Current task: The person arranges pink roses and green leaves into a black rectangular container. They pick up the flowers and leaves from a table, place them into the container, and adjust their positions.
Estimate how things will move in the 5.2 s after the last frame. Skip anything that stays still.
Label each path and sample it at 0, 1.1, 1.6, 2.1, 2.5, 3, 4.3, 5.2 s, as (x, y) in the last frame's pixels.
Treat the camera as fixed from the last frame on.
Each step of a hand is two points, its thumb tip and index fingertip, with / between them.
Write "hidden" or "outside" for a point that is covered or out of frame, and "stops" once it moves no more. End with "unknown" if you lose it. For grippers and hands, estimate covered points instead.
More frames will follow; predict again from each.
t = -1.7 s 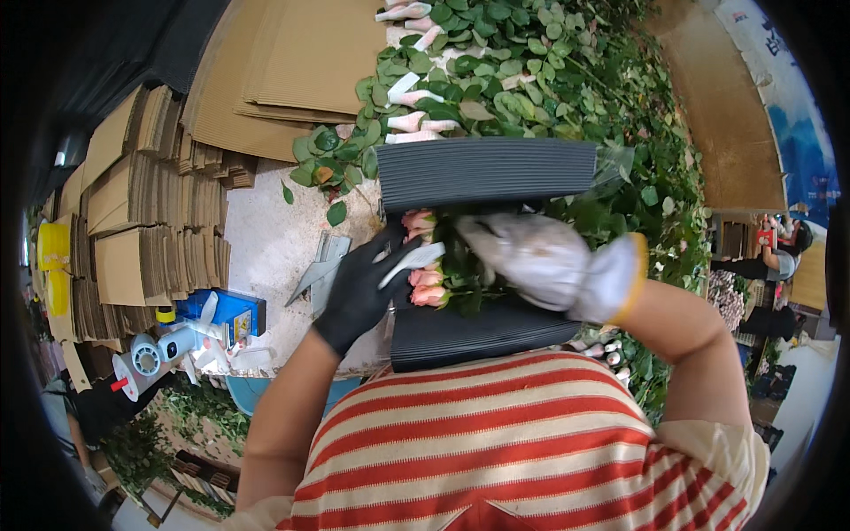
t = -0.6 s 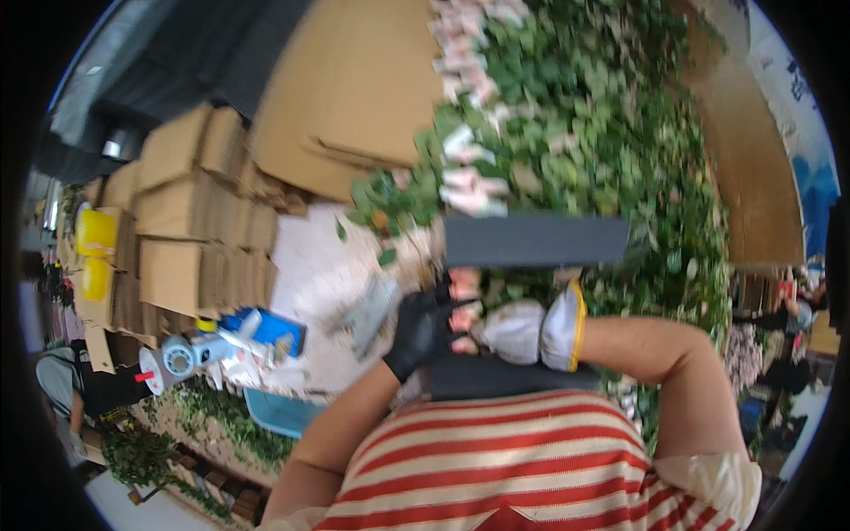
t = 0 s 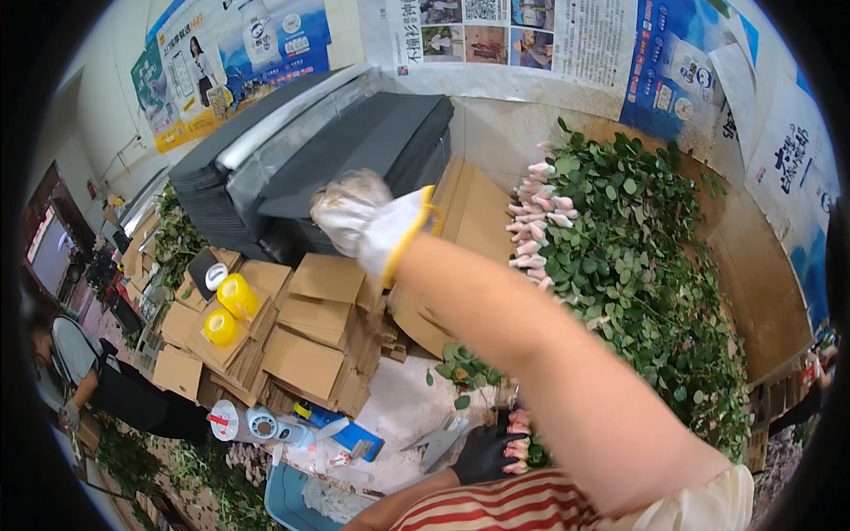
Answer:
black corrugated sheet: (365, 153) (558, 394) (563, 381) (552, 392) (554, 394) (544, 393) (542, 375) (548, 392)
small brown cardboard piece: (327, 277) (327, 277) (334, 274) (586, 456) (531, 441) (525, 419) (524, 445) (529, 444)
left hand: (509, 426)/(511, 426) (527, 454)/(540, 424) (529, 460)/(539, 427) (523, 455)/(536, 430) (498, 444)/(504, 431) (515, 476)/(529, 439) (520, 379)/(520, 411) (529, 434)/(531, 417)
right hand: (350, 234)/(349, 213) (585, 413)/(582, 376) (311, 293)/(312, 288) (575, 448)/(561, 440) (536, 442)/(538, 437) (558, 431)/(550, 413) (620, 373)/(618, 361) (660, 323)/(662, 297)

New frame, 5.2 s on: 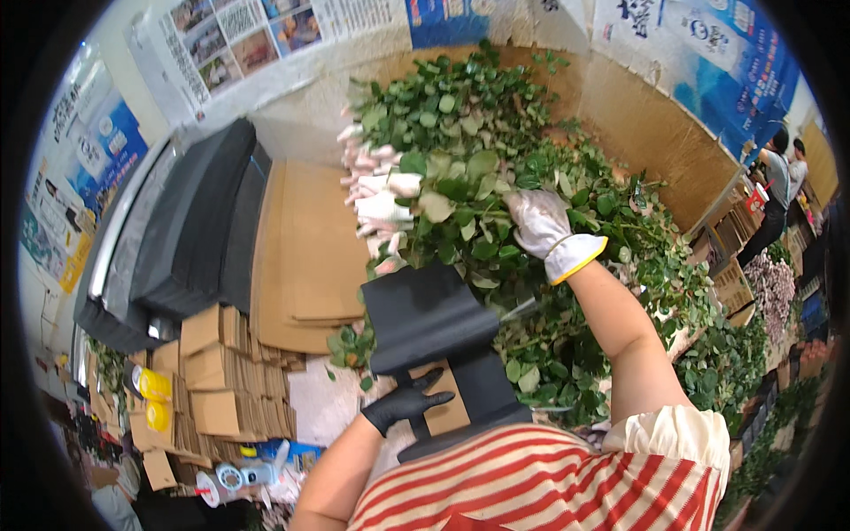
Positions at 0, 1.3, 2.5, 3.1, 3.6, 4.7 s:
small brown cardboard piece: (441, 398) (428, 384) stops
pink rose with leafy stem: (382, 208) hidden (432, 426) stops
pink rose in white net sleeve: hidden hidden hidden (408, 316) (394, 100) (390, 312)
left hand: (439, 387)/(439, 370) (429, 434)/(440, 413) (439, 437)/(445, 408) (441, 439)/(440, 408) (438, 440)/(436, 407) (426, 416)/(431, 408)
right hand: (521, 224)/(509, 198) (509, 281)/(506, 266) (521, 281)/(516, 268) (496, 279)/(491, 267) (527, 169)/(520, 156) (475, 203)/(480, 194)

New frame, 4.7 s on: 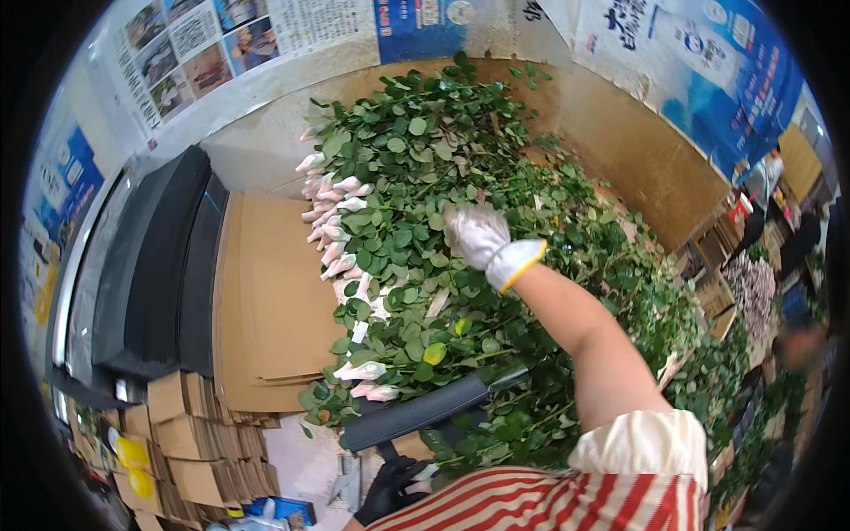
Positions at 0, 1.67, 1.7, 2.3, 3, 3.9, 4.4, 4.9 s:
bunch of three pink roses: hidden hidden hidden (382, 185) (346, 264) (313, 153) (363, 468) (360, 478)
left hand: (413, 474)/(416, 463) (427, 488)/(424, 462) (421, 484)/(421, 461) (417, 472)/(418, 453) (414, 465)/(413, 446) (406, 474)/(406, 447) (339, 485)/(322, 459) (349, 519)/(331, 512)
right hand: (452, 243)/(457, 232) (380, 210)/(384, 210) (381, 209)/(386, 206) (402, 190)/(403, 178) (352, 255)/(350, 244) (317, 200)/(286, 151) (377, 455)/(331, 448) (383, 457)/(356, 460)

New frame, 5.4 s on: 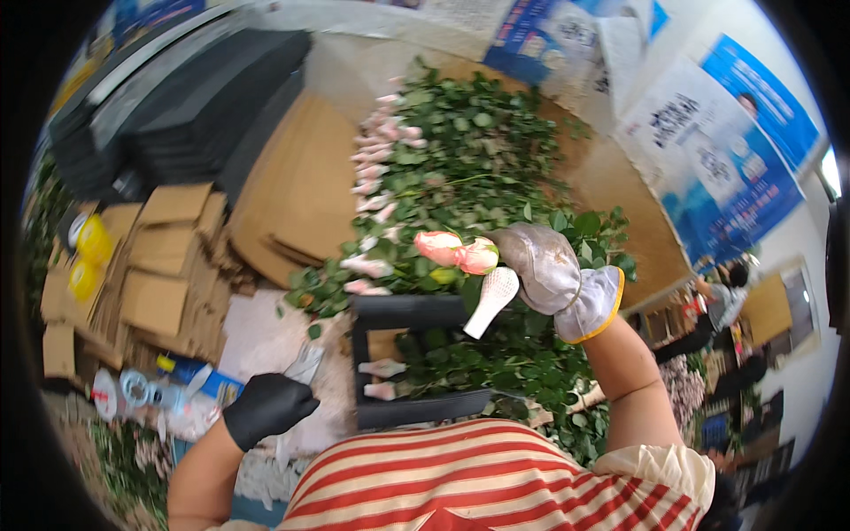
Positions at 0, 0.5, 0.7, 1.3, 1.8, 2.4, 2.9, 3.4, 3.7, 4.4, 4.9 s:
bunch of three pink roses: (473, 265) (567, 261) (531, 308) (560, 304) (415, 379) (420, 382) (411, 373) (402, 378) (400, 378) (430, 354) (410, 359)
pink rose with leafy stem: (384, 368) (384, 368) (386, 368) (399, 273) stops
white net sleeve: (381, 368) (381, 368) (383, 368) (398, 272) stops
left hand: (336, 408)/(323, 396) (321, 375)/(319, 352) (377, 382)/(383, 359) (385, 359)/(388, 326) (373, 409)/(370, 401) (380, 408)/(383, 374) (384, 408)/(394, 390) (379, 408)/(388, 390) (378, 408)/(387, 389) (379, 399)/(388, 374) (385, 399)/(391, 374)
right hand: (487, 271)/(477, 248) (579, 256)/(560, 249) (549, 328)/(552, 295) (536, 337)/(540, 288) (437, 395)/(431, 388) (442, 397)/(434, 386) (424, 385)/(406, 364) (417, 394)/(401, 372) (417, 394)/(400, 372) (425, 357)/(409, 354) (415, 336)/(400, 341)

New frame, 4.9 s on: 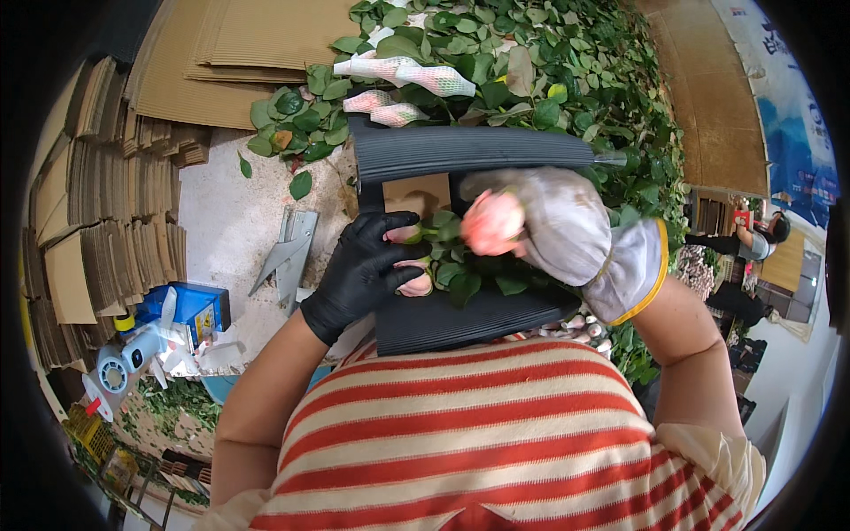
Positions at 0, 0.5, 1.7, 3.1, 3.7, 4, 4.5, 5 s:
bunch of three pink roses: (458, 236) (409, 228) (415, 239) (415, 239) (415, 239) (405, 223) stops
pink rose with leafy stem: (442, 81) (442, 81) (477, 102) (426, 237) (409, 241) stops
white net sleeve: (438, 80) (438, 80) (461, 103) (417, 239) (332, 302) (312, 289) hidden hidden
left hand: (414, 285)/(423, 249) (415, 272)/(417, 229) (412, 246)/(415, 208) (396, 248)/(409, 213) (305, 313)/(316, 260) (422, 279)/(425, 229) (397, 297)/(405, 232) (407, 292)/(416, 230)
right hand: (471, 200)/(443, 203) (449, 209)/(439, 181) (542, 129)/(549, 113) (463, 209)/(438, 189) (521, 308)/(490, 289) (416, 256)/(391, 261) (403, 269)/(401, 267) (403, 267)/(398, 268)

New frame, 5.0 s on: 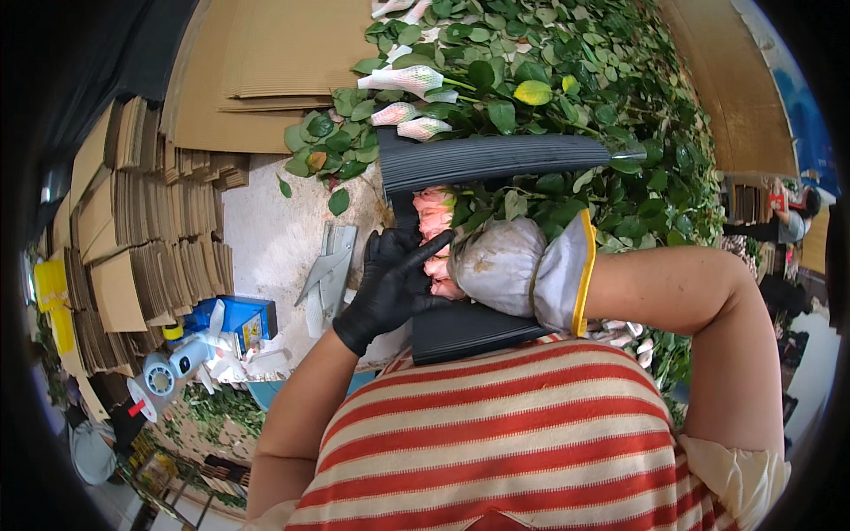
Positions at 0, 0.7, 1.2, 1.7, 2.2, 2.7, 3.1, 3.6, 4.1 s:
black corrugated sheet: (491, 159) (491, 159) (491, 159) (491, 159) (562, 45) (497, 275) (480, 280) (472, 252) (469, 268)
small brown cardboard piece: hidden hidden hidden hidden (123, 286) (123, 286) (123, 286) (123, 286) (145, 301)
left hand: (445, 297)/(449, 238) (450, 290)/(444, 243) (446, 286)/(443, 240) (448, 279)/(447, 239) (443, 264)/(441, 233) (423, 292)/(414, 246) (428, 307)/(441, 285) (453, 304)/(450, 280) (436, 294)/(438, 273)
right hand: (440, 273)/(436, 275) (466, 229)/(468, 227) (481, 229)/(458, 233) (560, 209)/(553, 187) (730, 77)/(638, 15) (471, 284)/(425, 262) (508, 301)/(468, 277) (135, 315)/(109, 295) (126, 324)/(119, 311)

